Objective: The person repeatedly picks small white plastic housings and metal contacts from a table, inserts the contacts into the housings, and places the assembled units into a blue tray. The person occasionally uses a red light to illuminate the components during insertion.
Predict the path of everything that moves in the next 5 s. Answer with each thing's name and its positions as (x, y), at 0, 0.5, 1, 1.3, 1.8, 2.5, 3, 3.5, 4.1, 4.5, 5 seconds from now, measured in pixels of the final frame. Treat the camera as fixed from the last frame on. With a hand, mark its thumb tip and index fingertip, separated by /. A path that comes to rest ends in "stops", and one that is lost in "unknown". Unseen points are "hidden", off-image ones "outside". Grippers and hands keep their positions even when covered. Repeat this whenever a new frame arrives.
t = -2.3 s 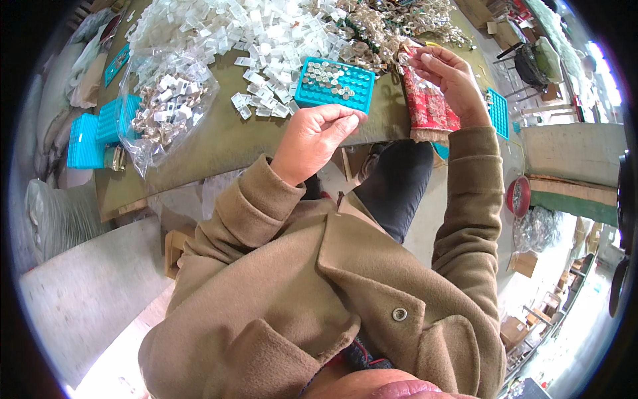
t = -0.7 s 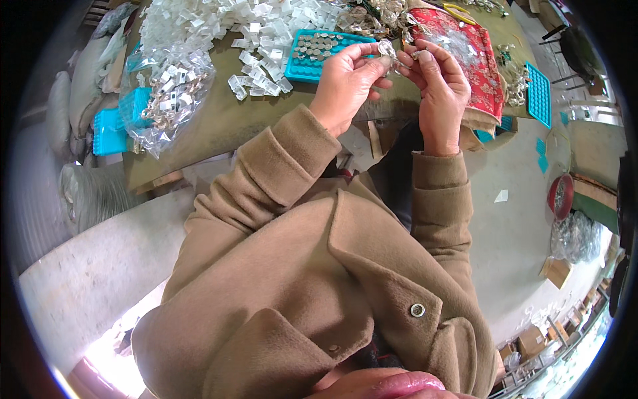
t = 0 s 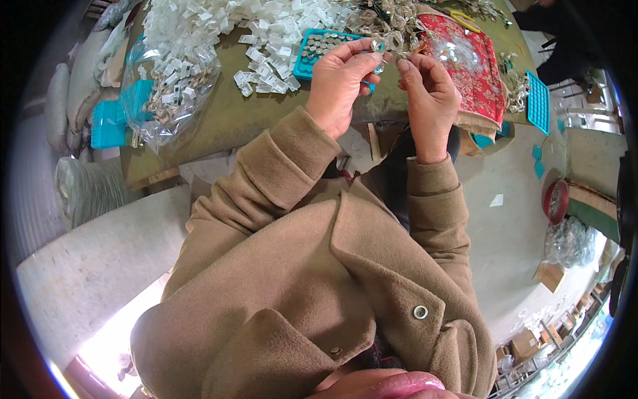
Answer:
coiled LED wire with circuit board: (381, 52) (393, 63) (398, 65) (403, 82) (404, 86) (416, 92) (382, 133) (335, 160) (330, 131) (319, 117) (313, 137)
small white hinged plastic housing: hidden hidden hidden hidden hidden hidden hidden hidden (236, 88) (248, 79) (263, 85)
left hand: (376, 55)/(375, 46) (393, 71)/(393, 62) (389, 70)/(393, 67) (399, 81)/(400, 80) (393, 96)/(390, 92) (411, 88)/(411, 64) (384, 99)/(392, 101) (335, 119)/(343, 121) (323, 125)/(326, 122) (253, 79)/(243, 87) (275, 88)/(281, 87)
right hand: (404, 63)/(407, 59) (409, 74)/(419, 74) (420, 78)/(420, 72) (415, 81)/(416, 74) (415, 85)/(417, 75) (443, 94)/(441, 78) (401, 102)/(399, 85) (366, 115)/(366, 103) (339, 111)/(340, 104) (319, 124)/(321, 121) (296, 96)/(299, 98)

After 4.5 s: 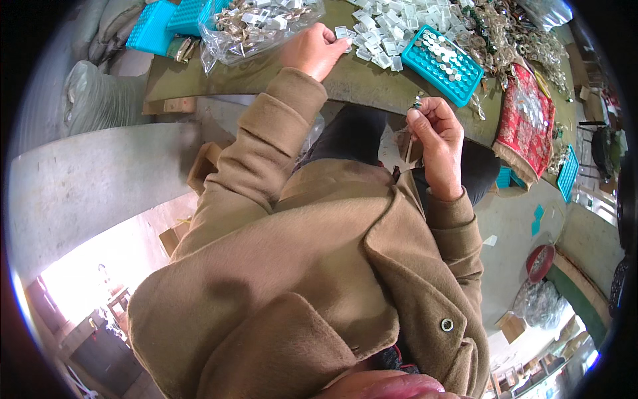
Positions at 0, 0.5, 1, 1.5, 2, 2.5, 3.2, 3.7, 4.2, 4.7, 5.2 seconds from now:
coiled LED wire with circuit board: (416, 107) (414, 123) (405, 129) (415, 133) (414, 133) (420, 127) (425, 126) (421, 126) (419, 120) stops
small white hinged plastic housing: (344, 38) (392, 53) (411, 65) (419, 74) (411, 77) (408, 70) (421, 80) (424, 78) (428, 73) (430, 78) (423, 71)
left hand: (345, 40)/(328, 43) (394, 60)/(392, 62) (401, 77)/(410, 64) (406, 83)/(416, 70) (407, 80)/(412, 80) (392, 61)/(403, 66) (417, 93)/(424, 94) (415, 88)/(422, 91) (418, 83)/(425, 82) (418, 91)/(425, 86) (413, 74)/(420, 82)
right hand: (413, 113)/(416, 111) (415, 79)/(415, 82) (417, 90)/(414, 88) (418, 92)/(416, 91) (416, 97)/(419, 88) (427, 103)/(430, 101) (466, 81)/(468, 80) (458, 81)/(459, 73) (451, 83)/(457, 79) (429, 98)/(431, 92) (452, 72)/(451, 68)

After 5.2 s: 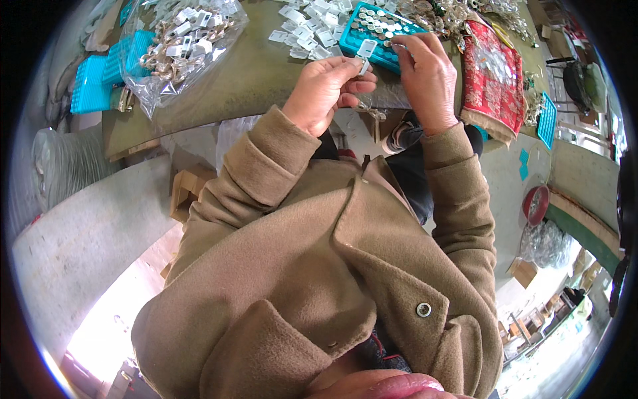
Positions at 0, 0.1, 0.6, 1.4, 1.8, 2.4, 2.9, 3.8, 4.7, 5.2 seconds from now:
coiled LED wire with circuit board: (371, 110) (370, 116) (377, 117) (390, 123) (394, 132) (397, 139) (420, 146) (421, 145) (412, 142) (404, 131)
small white hinged plastic housing: (365, 56) (364, 56) (377, 60) (388, 69) (398, 88) (404, 97) (423, 116) (446, 110) (431, 92) (422, 82)
left hand: (357, 60)/(367, 66) (356, 62)/(366, 66) (369, 74)/(378, 75) (375, 83)/(390, 81) (376, 86)/(390, 87) (389, 87)/(397, 97) (419, 111)/(424, 122) (446, 110)/(452, 118) (421, 83)/(435, 93) (410, 74)/(421, 85)
right hand: (399, 47)/(398, 42) (396, 49)/(396, 46) (389, 72)/(392, 66) (392, 71)/(383, 72) (408, 82)/(385, 76) (395, 108)/(399, 76) (433, 125)/(433, 103) (494, 91)/(493, 85) (469, 95)/(459, 82) (452, 93)/(448, 82)

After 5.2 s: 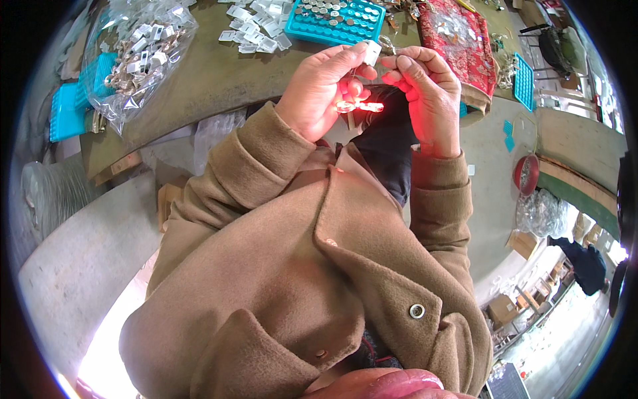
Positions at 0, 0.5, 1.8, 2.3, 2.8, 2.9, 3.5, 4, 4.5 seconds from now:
coiled LED wire with circuit board: (359, 106) (365, 111) (391, 109) (388, 110) (371, 109) (370, 111) (358, 116) (357, 111) (360, 111)
small white hinged plastic housing: (370, 53) (377, 59) (403, 58) (399, 58) (389, 60) (386, 62) (378, 73) (369, 65) (367, 59)
left hand: (356, 46)/(370, 55) (365, 52)/(379, 64) (388, 50)/(403, 63) (383, 48)/(400, 62) (377, 52)/(393, 62) (374, 51)/(385, 63) (373, 63)/(378, 77) (355, 53)/(367, 65) (350, 49)/(369, 59)
right hand: (406, 59)/(400, 49) (434, 51)/(434, 49) (453, 66)/(442, 51) (456, 64)/(451, 60) (415, 68)/(407, 53) (406, 68)/(401, 53) (396, 79)/(394, 73) (383, 64)/(380, 63) (393, 56)/(384, 56)

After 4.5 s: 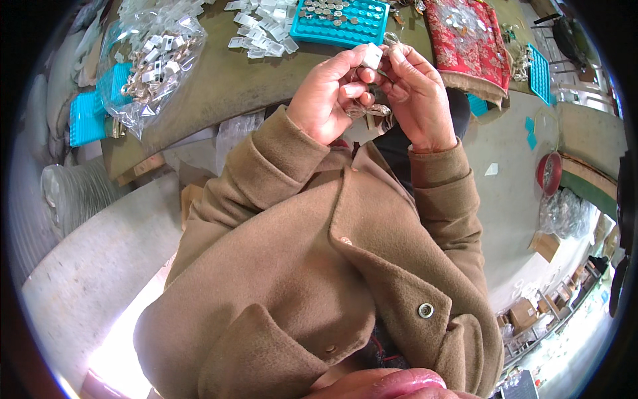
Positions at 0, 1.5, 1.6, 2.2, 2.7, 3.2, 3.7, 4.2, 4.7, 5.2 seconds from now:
coiled LED wire with circuit board: (369, 110) (370, 114) (373, 116) (361, 107) (360, 103) (364, 104) (346, 119) hidden hidden hidden
small white hinged plastic housing: (372, 57) (381, 63) (383, 64) (373, 63) (370, 53) (344, 46) (305, 48) (272, 52) (244, 58) (257, 62)
coiled LED wire with circuit board: (392, 39) (392, 39) (392, 39) (392, 39) (397, 44) (409, 50) (360, 86) (348, 87) (317, 79) (329, 103)
left hand: (354, 48)/(374, 57) (369, 52)/(383, 64) (369, 53)/(383, 66) (366, 52)/(371, 64) (365, 44)/(374, 57) (361, 42)/(373, 37) (361, 50)/(370, 52) (352, 66)/(355, 64) (269, 50)/(277, 46) (246, 31)/(244, 24)
right hand: (399, 53)/(389, 53) (398, 66)/(397, 60) (398, 65)/(396, 62) (389, 67)/(387, 63) (412, 24)/(411, 27) (415, 23)/(410, 17) (388, 42)/(376, 35) (363, 57)/(365, 53) (350, 61)/(350, 56) (331, 73)/(332, 70)

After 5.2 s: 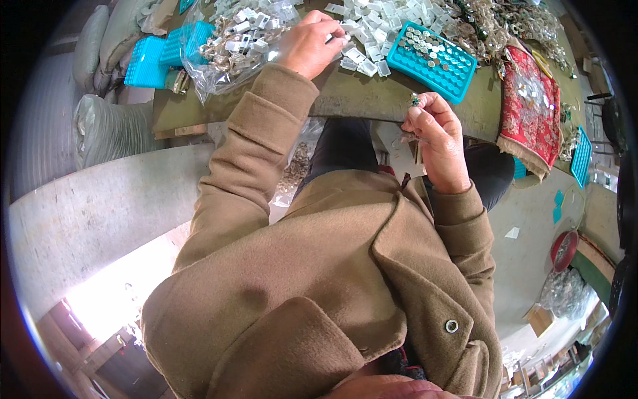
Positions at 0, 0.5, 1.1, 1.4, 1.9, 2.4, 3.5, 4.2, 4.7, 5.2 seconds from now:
coiled LED wire with circuit board: hidden (365, 129) (400, 131) (396, 131) (394, 130) (392, 129) (395, 140) (393, 132) stops
small white hinged plastic housing: (350, 74) (364, 84) (381, 90) (389, 93) hidden hidden (386, 109) (394, 110) (388, 100) (392, 109)
coiled LED wire with circuit board: (407, 136) (409, 125) (424, 140) (417, 138) (426, 135) (432, 128) (434, 130) (424, 122) (420, 106) (418, 112)
small white hinged plastic housing: (339, 40) (394, 71) (417, 80) (423, 81) (436, 84) (416, 76) (414, 83) (415, 81) (410, 68) (420, 74)
left hand: (341, 38)/(340, 30) (393, 87)/(399, 74) (402, 94)/(414, 76) (410, 95)/(420, 76) (421, 98)/(427, 83) (414, 81)/(422, 80) (400, 77)/(413, 84) (408, 90)/(417, 90) (404, 79)/(413, 79) (413, 89)/(419, 83)
right hand: (414, 109)/(416, 107) (414, 91)/(416, 88) (433, 102)/(431, 103) (431, 103)/(429, 101) (429, 102)/(429, 99) (442, 114)/(443, 97) (440, 111)/(438, 104) (446, 61)/(445, 57) (443, 60)/(445, 56) (426, 90)/(429, 84)

